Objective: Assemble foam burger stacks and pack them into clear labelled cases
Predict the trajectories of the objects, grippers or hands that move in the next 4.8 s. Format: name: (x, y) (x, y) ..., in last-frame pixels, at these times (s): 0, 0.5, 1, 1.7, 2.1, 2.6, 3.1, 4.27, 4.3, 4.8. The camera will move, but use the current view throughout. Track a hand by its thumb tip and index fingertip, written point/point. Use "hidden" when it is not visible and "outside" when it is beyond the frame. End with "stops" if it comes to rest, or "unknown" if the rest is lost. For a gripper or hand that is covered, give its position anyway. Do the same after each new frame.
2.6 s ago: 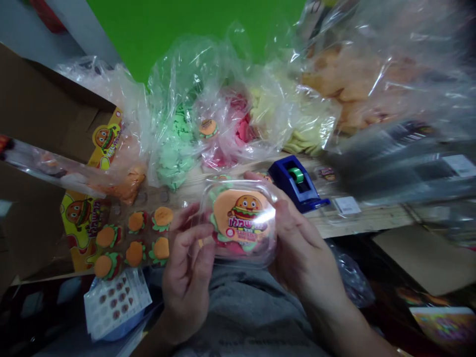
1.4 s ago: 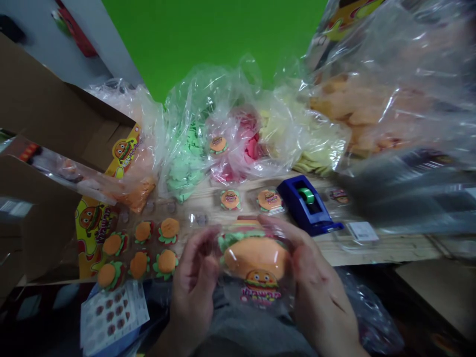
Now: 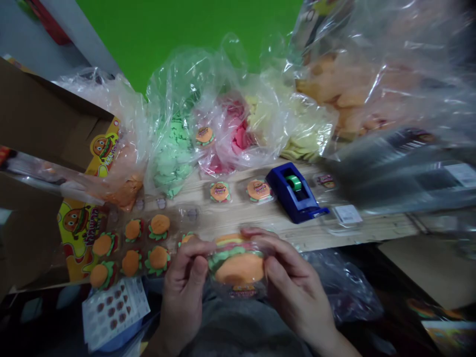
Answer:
foam burger in clear labelled case: (237, 265) (252, 282) (231, 271) (233, 260) (223, 270) (227, 308) (230, 312) (236, 295) (234, 295) (233, 275)
left hand: (201, 255)/(207, 249) (214, 274)/(228, 263) (205, 248)/(217, 249) (204, 247)/(211, 235) (198, 249)/(207, 250) (221, 281)/(229, 292) (231, 300)/(228, 307) (219, 271)/(220, 273) (219, 271)/(221, 275) (206, 256)/(205, 255)
right hand: (265, 259)/(253, 243) (276, 260)/(254, 254) (251, 263)/(244, 256) (257, 251)/(250, 242) (249, 274)/(243, 268) (241, 299)/(236, 298) (236, 306)/(232, 302) (254, 282)/(252, 284) (252, 285)/(250, 287) (262, 285)/(256, 277)

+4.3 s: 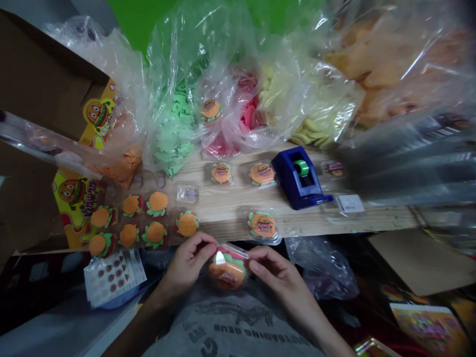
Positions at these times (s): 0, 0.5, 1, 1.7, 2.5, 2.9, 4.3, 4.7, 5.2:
foam burger in clear labelled case: (228, 269) (230, 250) (235, 245) (223, 199) stops
foam burger in clear labelled case: (187, 224) (187, 224) (187, 224) (187, 224) (199, 230) (221, 226) (226, 230) (219, 232) (218, 247)
left hand: (215, 246)/(216, 250) (204, 230)/(202, 230) (202, 210)/(206, 211) (184, 184)/(189, 174) (191, 184)/(196, 184) (228, 245)/(227, 217) unknown
right hand: (248, 260)/(245, 263) (260, 260)/(254, 252) (276, 279)/(268, 249) (221, 225)/(223, 224) (213, 225)/(206, 211) (241, 227)/(229, 197) (250, 222)/(223, 209) (247, 228)/(230, 203) (246, 256)/(232, 228)

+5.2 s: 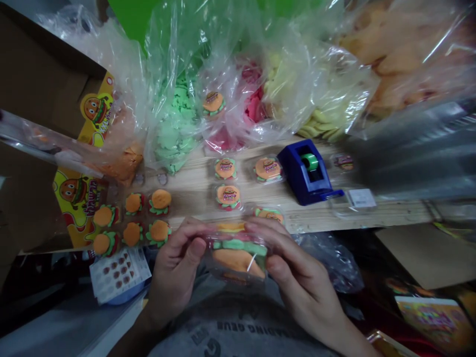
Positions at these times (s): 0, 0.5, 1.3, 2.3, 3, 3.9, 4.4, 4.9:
foam burger in clear labelled case: (237, 254) (249, 256) (227, 267) (232, 277) (242, 277) (268, 284) (254, 283) (262, 297)
left hand: (201, 237)/(212, 233) (210, 239)/(218, 231) (221, 247)/(228, 257) (243, 253)/(244, 261) (231, 251)/(230, 257) (255, 252)/(247, 260) (241, 257)/(243, 263) (250, 269)/(243, 275)
right hand: (260, 258)/(246, 229) (269, 242)/(256, 223) (241, 279)/(238, 275) (250, 275)/(258, 280) (259, 279)/(265, 285) (265, 259)/(265, 269) (256, 268)/(253, 269) (250, 276)/(254, 282)

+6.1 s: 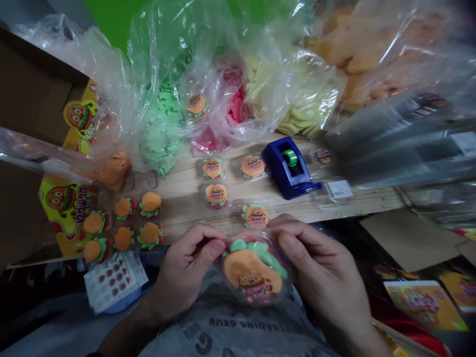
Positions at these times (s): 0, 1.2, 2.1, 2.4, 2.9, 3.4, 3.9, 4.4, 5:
foam burger in clear labelled case: (252, 269) (195, 204) (178, 182) stops
foam burger in clear labelled case: (150, 234) hidden (153, 238) (163, 245) (170, 244) (198, 240) (207, 240) (207, 242) (197, 231)
foam burger in clear labelled case: (150, 203) (150, 203) (151, 203) (161, 207) (162, 208) (156, 207) (153, 210) stops
left hand: (217, 239)/(223, 243) (178, 199)/(182, 193) (165, 204)/(141, 192) (172, 206)/(149, 194) (173, 204)/(151, 193) (166, 205)/(144, 195) (224, 257)/(222, 222) (168, 228)/(173, 186) (166, 201)/(186, 190)
right hand: (279, 232)/(264, 237) (211, 226)/(208, 195) (181, 246)/(173, 236) (170, 241)/(162, 234) (174, 233)/(175, 234) (209, 227)/(205, 226) (219, 219)/(209, 213) (227, 220)/(217, 215) (230, 246)/(213, 226)

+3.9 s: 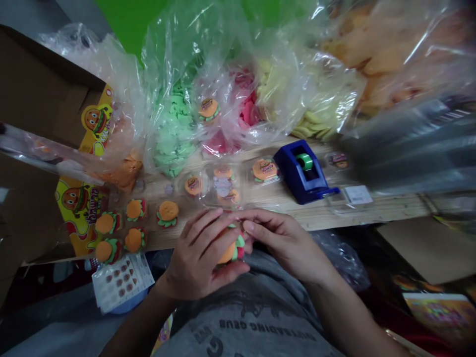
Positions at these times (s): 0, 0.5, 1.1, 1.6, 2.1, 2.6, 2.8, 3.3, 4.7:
foam burger in clear labelled case: (229, 246) (230, 248) (221, 237) (232, 255) (231, 251) (234, 241) (234, 236) (229, 236) (245, 233)
left hand: (246, 265)/(244, 228) (195, 234)/(197, 191) (188, 205)/(203, 194) (209, 217)/(221, 202) (207, 208)/(245, 211) (200, 213)/(233, 207) (208, 241)/(223, 208) (207, 224)/(224, 204) (194, 227)/(211, 201)
right hand: (244, 225)/(230, 218) (252, 226)/(239, 221) (255, 254)/(239, 233) (282, 221)/(264, 193) (257, 272)/(241, 256) (265, 288)/(268, 243) (265, 289)/(273, 238) (247, 290)/(245, 249) (270, 229)/(261, 203)

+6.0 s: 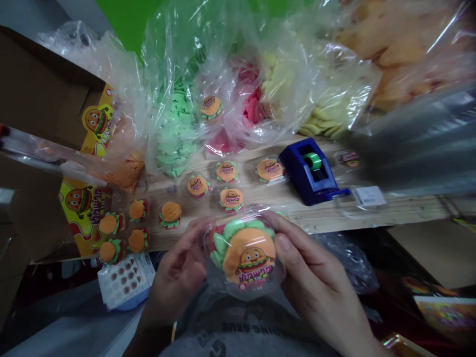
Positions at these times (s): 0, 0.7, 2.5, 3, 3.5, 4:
foam burger in clear labelled case: (245, 255) (256, 270) (255, 236) (257, 249) (257, 242) (248, 239)
left hand: (200, 257)/(207, 222) (210, 254)/(219, 247) (285, 278)/(276, 227) (270, 248)/(277, 227) (276, 301)/(260, 237) unknown
right hand: (277, 238)/(257, 215) (287, 259)/(267, 237) (285, 224)/(265, 211) (278, 230)/(261, 217) (288, 220)/(272, 213) (276, 217)/(259, 209)

